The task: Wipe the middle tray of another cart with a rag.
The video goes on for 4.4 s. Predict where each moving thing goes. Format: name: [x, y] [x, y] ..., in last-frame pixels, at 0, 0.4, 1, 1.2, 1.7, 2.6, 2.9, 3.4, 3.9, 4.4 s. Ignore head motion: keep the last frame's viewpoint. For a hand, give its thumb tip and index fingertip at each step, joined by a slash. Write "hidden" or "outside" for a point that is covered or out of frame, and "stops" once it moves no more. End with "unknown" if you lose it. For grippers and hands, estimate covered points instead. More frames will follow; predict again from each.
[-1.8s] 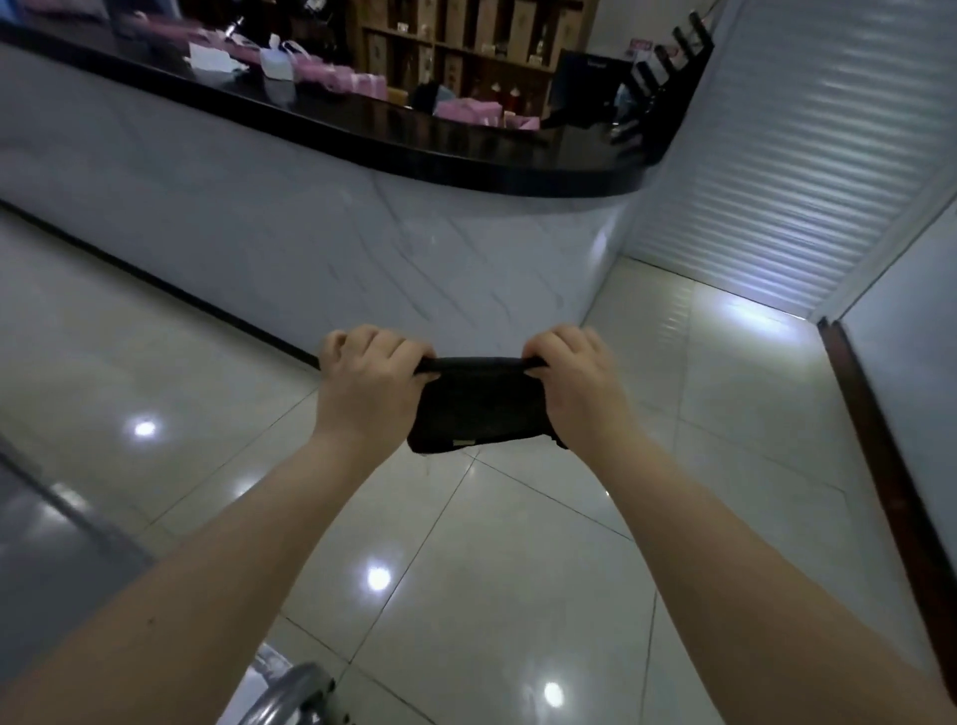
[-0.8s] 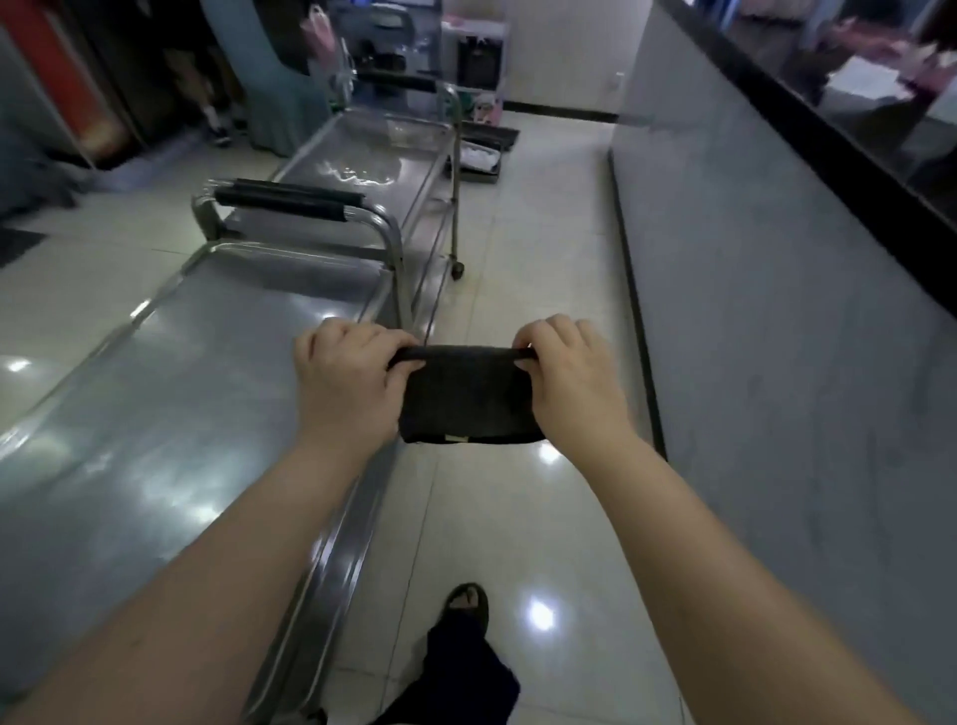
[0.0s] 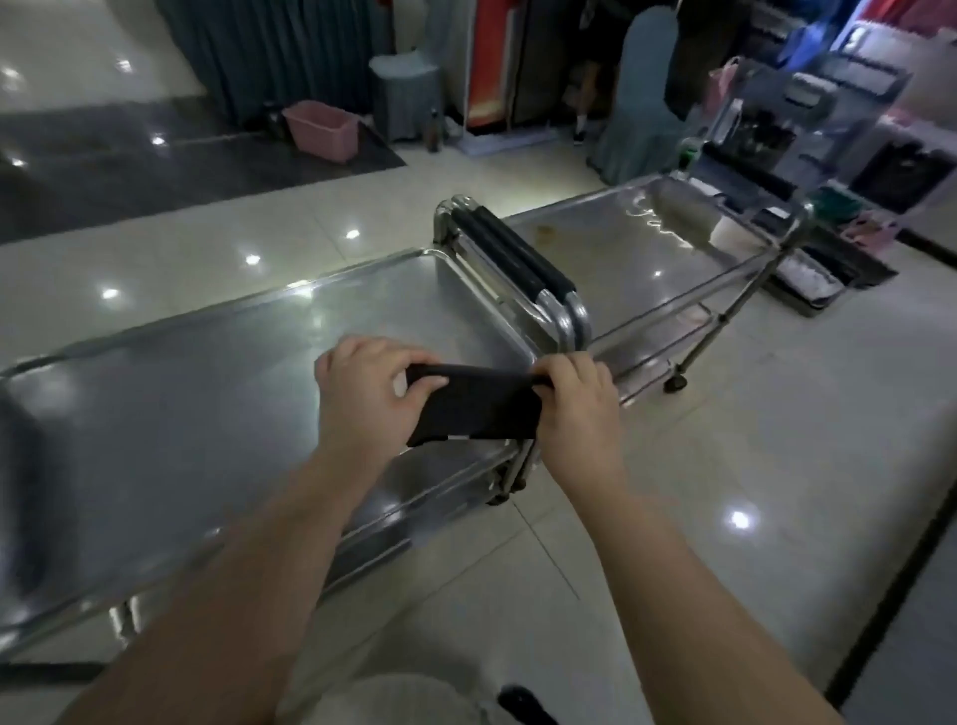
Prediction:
dark folded rag: [476, 404] [491, 492] [417, 565] [407, 557] [387, 495] [389, 481] [417, 465] [436, 457] [438, 458] [479, 438]
left hand: [442, 371]/[437, 363] [445, 489]/[434, 480] [383, 576]/[376, 573] [377, 565]/[372, 561] [322, 491]/[313, 477] [321, 497]/[313, 477] [323, 497]/[314, 477] [325, 498]/[316, 478] [392, 468]/[381, 449] [394, 466]/[384, 447]
right hand: [546, 384]/[534, 375] [537, 458]/[523, 452] [452, 540]/[442, 540] [436, 526]/[428, 527] [363, 500]/[369, 465] [361, 499]/[355, 470] [385, 476]/[388, 448] [409, 471]/[409, 443] [411, 468]/[412, 439] [453, 445]/[453, 420]

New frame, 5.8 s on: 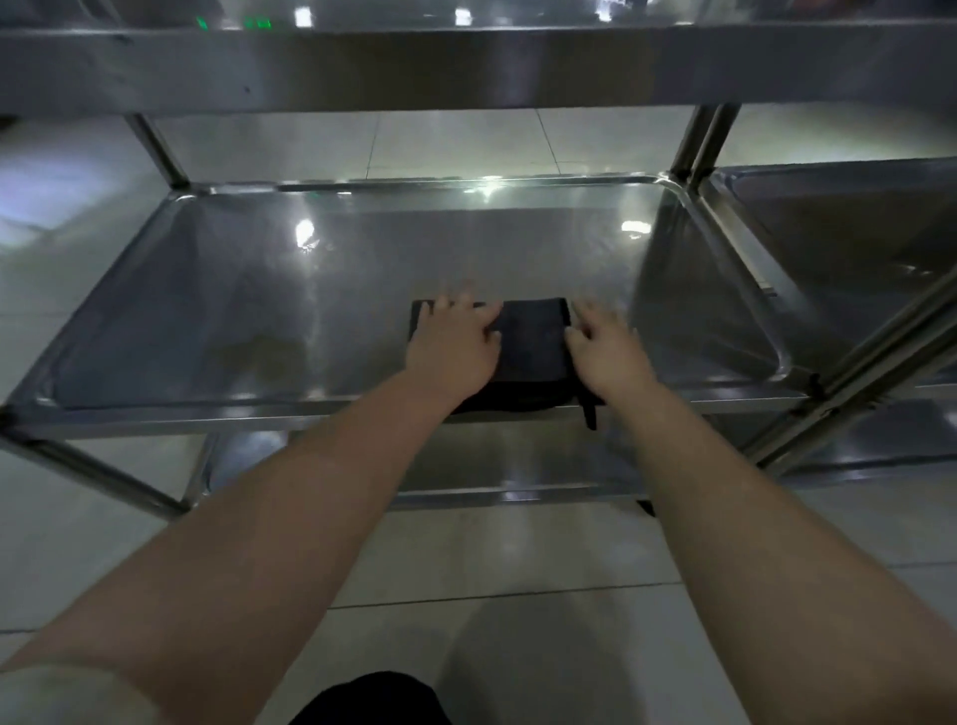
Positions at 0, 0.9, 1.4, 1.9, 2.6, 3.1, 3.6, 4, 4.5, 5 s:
dark folded rag: [498, 353] [311, 356] [148, 359] [201, 361] [235, 377] [252, 374] [339, 367] [439, 364] [516, 365] [538, 370]
left hand: [494, 328]/[495, 292] [370, 338]/[347, 297] [212, 343]/[197, 304] [259, 354]/[245, 308] [300, 374]/[277, 322] [328, 372]/[298, 319] [411, 372]/[379, 322] [516, 367]/[480, 313] [484, 328]/[477, 317] [490, 311]/[490, 309]
right hand: [569, 328]/[571, 310] [401, 327]/[402, 297] [356, 356]/[372, 310] [356, 355]/[376, 311] [360, 355]/[375, 314] [532, 358]/[543, 318] [533, 356]/[544, 317] [552, 336]/[562, 307] [544, 334]/[547, 293] [610, 336]/[588, 317]

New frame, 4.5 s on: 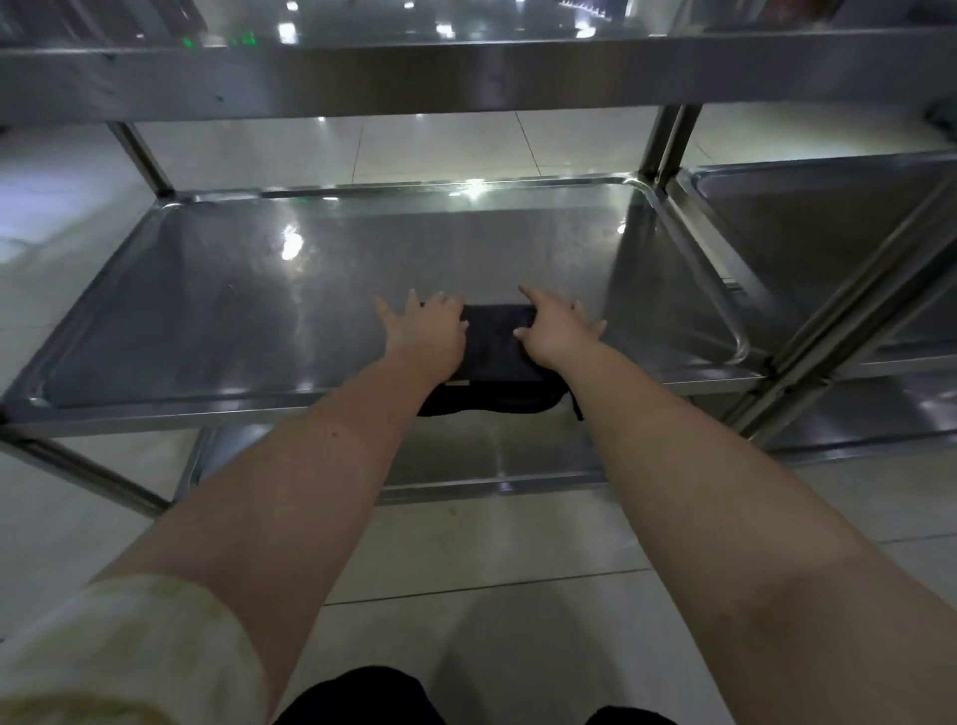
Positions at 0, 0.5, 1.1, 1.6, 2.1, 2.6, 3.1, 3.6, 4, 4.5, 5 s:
dark folded rag: [493, 356] [509, 356] [592, 513] [605, 492] [593, 458] [596, 413] [600, 440] [536, 452] [528, 442] [491, 458] [471, 437]
left hand: [462, 321]/[455, 311] [463, 301]/[462, 300] [563, 470]/[545, 463] [561, 468]/[552, 465] [534, 442]/[525, 420] [512, 442]/[509, 414] [512, 442]/[509, 415] [503, 429]/[494, 402] [565, 448]/[547, 412] [523, 471]/[512, 434] [507, 446]/[491, 411]
right hand: [519, 325]/[521, 287] [575, 322]/[554, 305] [659, 490]/[646, 480] [640, 487]/[631, 474] [564, 451]/[572, 418] [563, 411]/[570, 380] [570, 444]/[574, 409] [525, 436]/[535, 405] [571, 429]/[577, 406] [558, 440]/[567, 410] [559, 440]/[568, 411]

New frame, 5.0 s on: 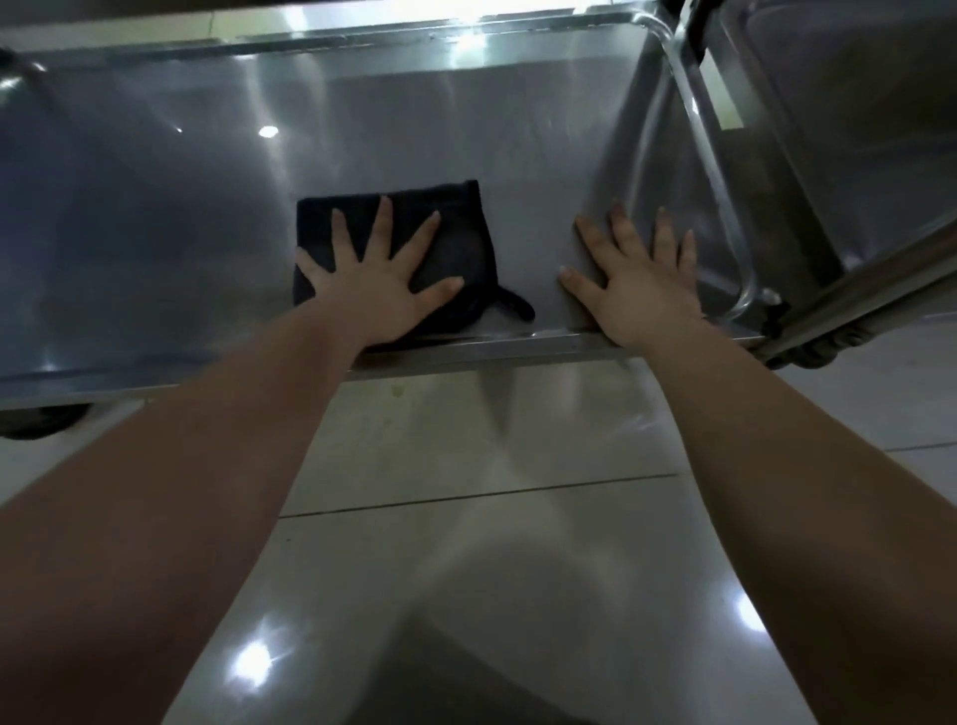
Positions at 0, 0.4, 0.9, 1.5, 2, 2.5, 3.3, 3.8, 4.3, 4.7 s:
dark folded rag: [393, 265] [280, 307] [286, 298] [244, 335] [185, 299] [183, 304] [121, 322] outside [81, 287] outside
left hand: [462, 280]/[434, 215] [346, 329]/[323, 257] [357, 299]/[313, 231] [310, 352]/[285, 278] [264, 294]/[218, 234] [254, 317]/[215, 246] [200, 311]/[171, 250] [48, 312]/[26, 255] [151, 291]/[136, 229] [42, 325]/[6, 267]
right hand: [561, 269]/[582, 215] [525, 261]/[548, 207] [387, 268]/[391, 220] [388, 270]/[391, 221] [384, 273]/[387, 224] [386, 269]/[390, 224] [233, 297]/[224, 241] [178, 317]/[181, 261] [188, 315]/[188, 259] [182, 325]/[185, 264]

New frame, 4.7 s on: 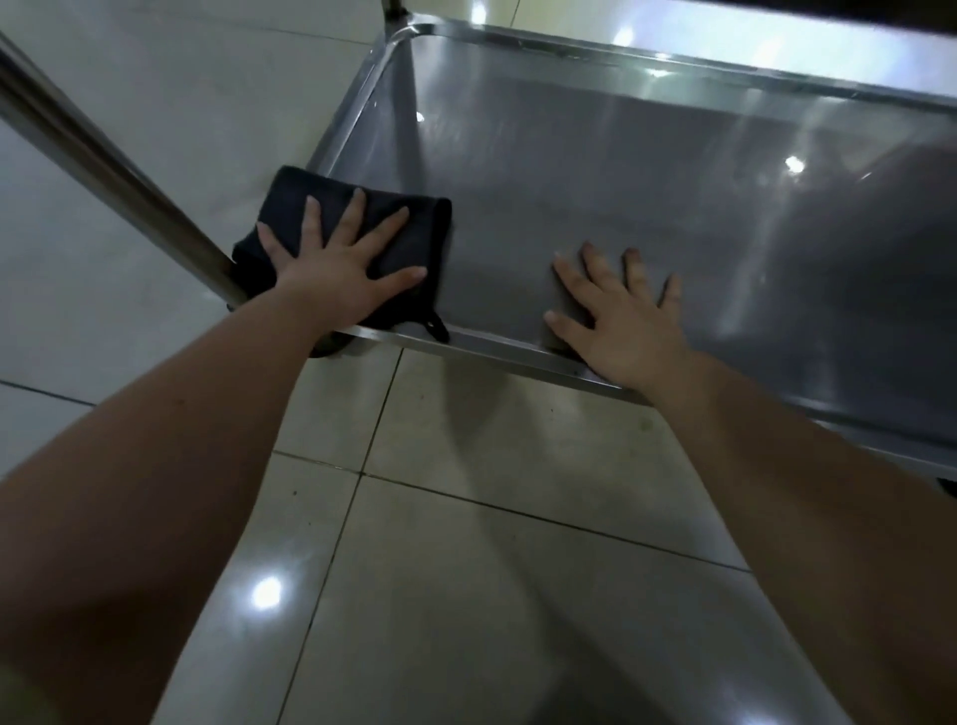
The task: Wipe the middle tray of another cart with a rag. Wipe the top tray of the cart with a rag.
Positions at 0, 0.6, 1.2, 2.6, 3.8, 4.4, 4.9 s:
dark folded rag: [347, 251] [627, 312] [695, 332] hidden hidden hidden hidden
left hand: [420, 270]/[401, 207] [725, 340]/[694, 263] [660, 286]/[676, 235] unknown
right hand: [548, 309]/[559, 251] [771, 284]/[769, 261] [731, 279]/[744, 265] unknown

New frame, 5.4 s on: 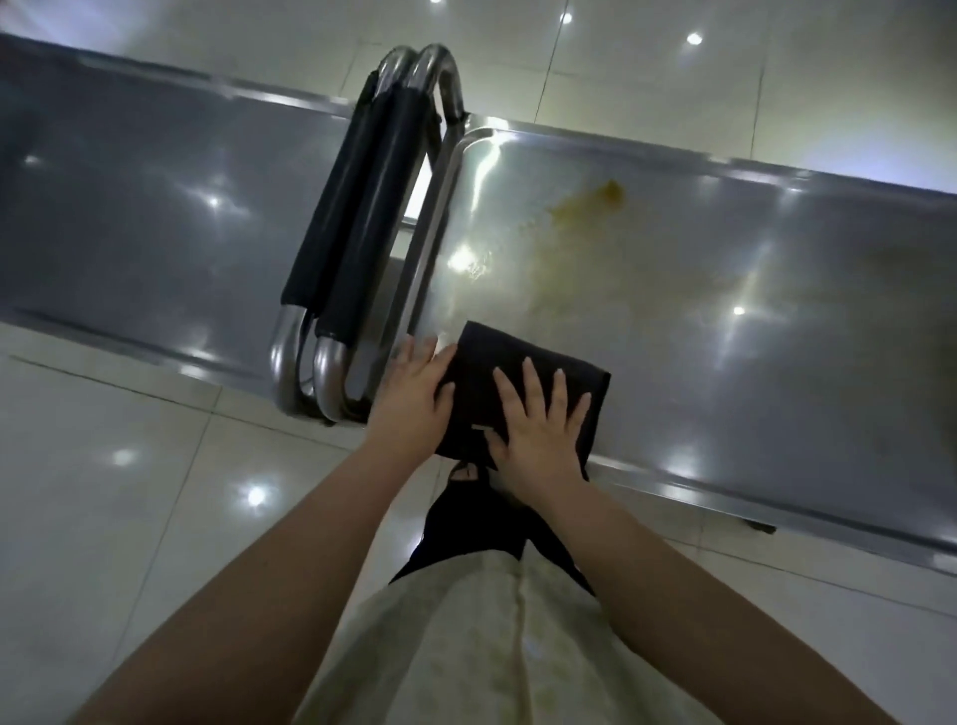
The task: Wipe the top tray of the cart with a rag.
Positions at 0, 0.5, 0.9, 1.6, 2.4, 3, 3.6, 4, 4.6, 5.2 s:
dark folded rag: [523, 401] [467, 340] [461, 319] [510, 171] [513, 380] [536, 360] [576, 211] [581, 194] [614, 410] [631, 391]
left hand: [448, 381]/[449, 341] [431, 364]/[440, 311] [498, 317]/[488, 270] [573, 173]/[556, 133] [576, 392]/[552, 338] [597, 363]/[570, 309] [640, 214]/[616, 171] [645, 200]/[623, 157] [675, 430]/[649, 371] [691, 408]/[665, 353]
right hand: [485, 427]/[498, 374] [438, 336]/[441, 285] [576, 300]/[592, 263] [630, 302]/[654, 264] [631, 301]/[653, 261] [696, 310]/[714, 271] [695, 308]/[710, 270] [697, 302]/[714, 262] [701, 320]/[709, 274] [815, 318]/[816, 280]

